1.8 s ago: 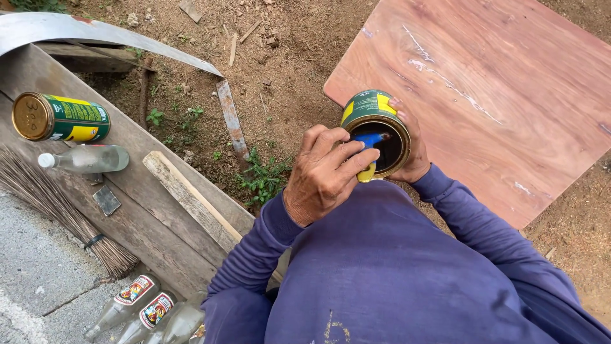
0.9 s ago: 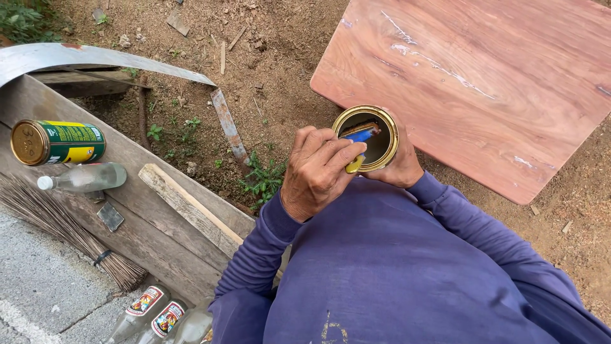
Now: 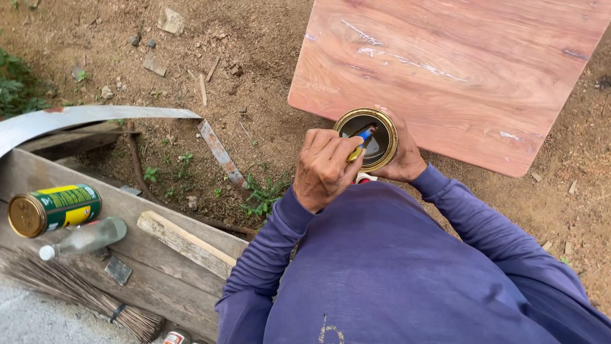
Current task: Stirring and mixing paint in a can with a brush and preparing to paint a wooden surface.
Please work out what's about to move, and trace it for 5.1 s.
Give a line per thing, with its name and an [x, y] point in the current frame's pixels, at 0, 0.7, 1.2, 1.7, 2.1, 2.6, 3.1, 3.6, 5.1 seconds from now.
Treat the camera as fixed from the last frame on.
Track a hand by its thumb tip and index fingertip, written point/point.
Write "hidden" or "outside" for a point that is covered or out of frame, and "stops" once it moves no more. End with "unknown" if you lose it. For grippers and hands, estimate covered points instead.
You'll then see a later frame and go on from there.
green and yellow paint can: [366, 140] [377, 146] [378, 145] [391, 148] [397, 148] [400, 149] [410, 147] [405, 148] [401, 139]
blue and yellow paintbrush: [362, 139] [376, 138] [380, 146] [394, 157] [393, 153] [393, 145] [392, 161] [392, 156] [388, 124]
left hand: [362, 155]/[361, 139] [372, 148]/[380, 133] [367, 164]/[383, 152] [385, 168]/[393, 157] [374, 172]/[393, 158] [382, 162]/[392, 146] [370, 182]/[386, 177] [372, 175]/[387, 170] [377, 133]/[382, 118]
right hand: [361, 171]/[383, 109] [357, 169]/[403, 124] [359, 168]/[409, 132] [361, 172]/[423, 133] [369, 171]/[433, 132] [368, 165]/[435, 138] [378, 167]/[451, 137] [377, 174]/[445, 137] [374, 158]/[434, 123]

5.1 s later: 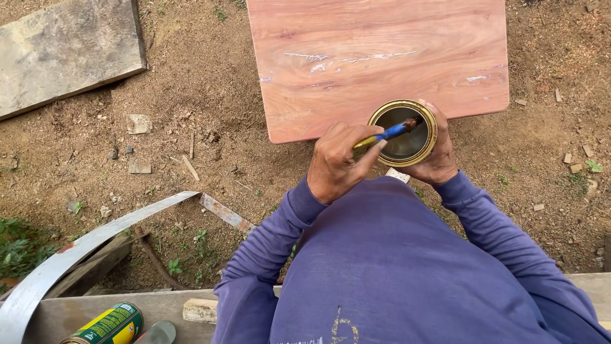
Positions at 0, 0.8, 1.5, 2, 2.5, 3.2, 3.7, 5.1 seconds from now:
green and yellow paint can: [403, 134] [393, 136] [379, 144] [313, 182] [291, 196] [261, 193] [166, 267] outside
blue and yellow paintbrush: [390, 133] [388, 137] [351, 142] [258, 208] [260, 202] [226, 191] [123, 280] outside
green and yellow paint can: [107, 326] [107, 326] [107, 326] [107, 326] [107, 326] [123, 343] [144, 338] outside
round metal can lid: [74, 341] [74, 341] [74, 341] [74, 341] outside outside outside outside
left hand: [383, 146]/[381, 130] [387, 149]/[385, 135] [385, 126]/[376, 114] [341, 108]/[317, 90] [260, 169]/[239, 161] [126, 335]/outside [164, 310]/[131, 322] [182, 311]/[138, 325]
right hand: [385, 161]/[428, 107] [382, 170]/[414, 112] [382, 171]/[392, 104] [364, 156]/[356, 98] [352, 154]/[338, 115] [331, 142]/[321, 112] [270, 180]/[251, 147] [163, 290]/[118, 283]

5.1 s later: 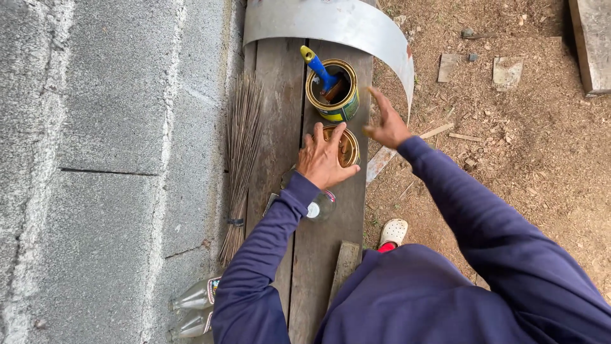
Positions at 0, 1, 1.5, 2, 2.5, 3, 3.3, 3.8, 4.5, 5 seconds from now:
green and yellow paint can: [335, 150] [391, 176] [468, 208] [506, 196] [519, 200] [514, 213] [461, 227] [513, 242] [504, 239] [500, 228]
round metal can lid: [335, 147] [389, 178] [416, 212] [374, 207] [382, 206] [388, 205] [383, 198] [385, 198] [390, 196] [389, 191]
left hand: [356, 171]/[341, 122] [387, 175]/[388, 134] [347, 172]/[384, 131] [306, 172]/[352, 142] [318, 167]/[364, 147] [324, 169]/[369, 151] [324, 163]/[366, 147] [327, 164]/[369, 147] [336, 161]/[376, 145] [339, 159]/[377, 145]
right hand: [360, 132]/[372, 83] [375, 201]/[395, 141] [427, 230]/[502, 191] [456, 205]/[548, 208] [476, 204]/[564, 225] [458, 240]/[562, 202] [445, 244]/[487, 192] [478, 276]/[545, 243] [467, 265]/[545, 229] [467, 254]/[531, 203]

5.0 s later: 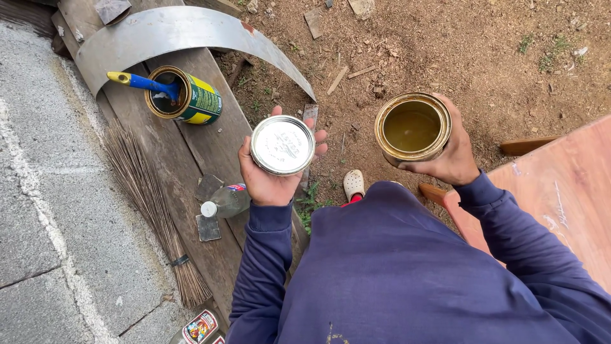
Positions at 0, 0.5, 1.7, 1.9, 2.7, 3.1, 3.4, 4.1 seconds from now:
green and yellow paint can: [412, 131] [402, 146] [439, 125] [422, 129] [418, 147] [416, 139] [419, 124] [417, 82]
round metal can lid: [283, 144] [283, 145] [284, 144] [285, 144] [302, 146] [294, 154] [287, 163] [279, 173]
left hand: [245, 137]/[278, 107] [245, 138]/[279, 108] [247, 136]/[283, 107] [248, 135]/[284, 106] [263, 140]/[300, 105] [252, 152]/[292, 108] [242, 164]/[282, 115] [229, 181]/[269, 123]
right hand: [405, 169]/[436, 96] [418, 153]/[411, 112] [411, 171]/[484, 102] [414, 168]/[459, 88] [414, 189]/[443, 118] [405, 184]/[444, 113] [403, 169]/[460, 103] [409, 128]/[466, 75]

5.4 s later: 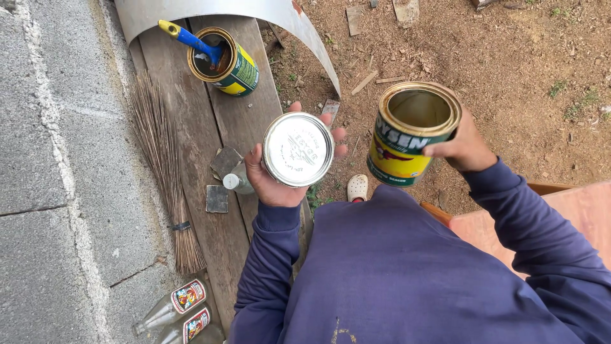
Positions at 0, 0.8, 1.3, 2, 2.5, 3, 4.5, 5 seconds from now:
green and yellow paint can: [222, 61] [222, 61] [222, 61] [222, 61] [222, 61] [222, 61] [221, 31] [342, 29]
blue and yellow paintbrush: [194, 42] [194, 42] [194, 42] [194, 42] [194, 42] [194, 42] [198, 9] [324, 36]
green and yellow paint can: [411, 134] [416, 127] [351, 126] [259, 119] [248, 120] [242, 117] [256, 119] [253, 135]
round metal can lid: [298, 149] [293, 145] [243, 128] [234, 104] [235, 112] [229, 112] [245, 112] [241, 128]
left hand: [255, 145]/[297, 103] [251, 146]/[289, 101] [205, 123]/[244, 78] [262, 114]/[244, 78] [261, 128]/[245, 91] [225, 116]/[221, 107] [243, 121]/[238, 113] [234, 135]/[226, 123]
right hand: [429, 146]/[413, 98] [407, 174]/[449, 97] [361, 141]/[361, 86] [258, 152]/[263, 88] [255, 153]/[257, 90] [246, 102]/[253, 91] [250, 87]/[260, 27] [351, 112]/[386, 43]

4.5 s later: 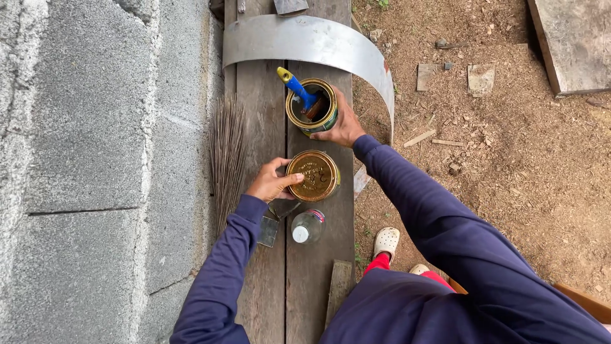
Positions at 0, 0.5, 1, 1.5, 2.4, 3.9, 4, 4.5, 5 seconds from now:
green and yellow paint can: [312, 107] [478, 174] outside outside outside outside outside outside outside
blue and yellow paintbrush: [300, 92] [481, 202] outside outside outside outside outside outside outside
green and yellow paint can: [314, 176] [313, 189] outside stops
round metal can lid: [311, 176] [298, 185] [373, 220] hidden hidden hidden hidden hidden hidden
left hand: [300, 176]/[293, 162] [286, 185]/[277, 169] [523, 341]/[585, 327] outside outside outside outside outside outside
right hand: [310, 140]/[330, 83] [424, 197]/[484, 148] [524, 300]/outside outside outside outside outside outside outside

